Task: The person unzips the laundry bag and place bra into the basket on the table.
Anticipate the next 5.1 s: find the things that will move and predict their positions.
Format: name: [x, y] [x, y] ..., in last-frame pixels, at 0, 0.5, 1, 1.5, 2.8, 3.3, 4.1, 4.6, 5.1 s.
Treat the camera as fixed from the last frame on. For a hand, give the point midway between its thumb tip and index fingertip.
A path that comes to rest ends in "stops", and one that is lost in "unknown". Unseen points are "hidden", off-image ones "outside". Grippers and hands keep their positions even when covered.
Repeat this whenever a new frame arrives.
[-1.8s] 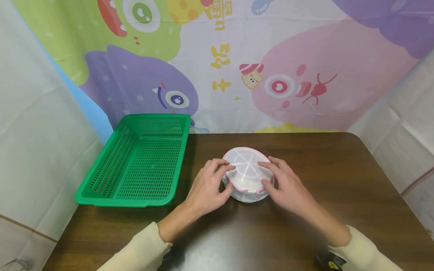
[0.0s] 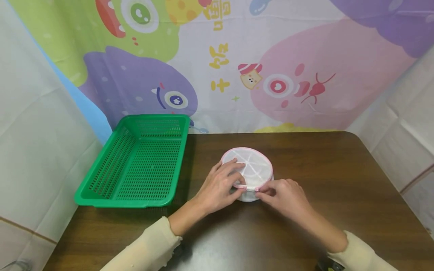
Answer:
right hand: [253, 191] [253, 188] [253, 185] [259, 184] [252, 187] [254, 187] [250, 189] [253, 187] [249, 188]

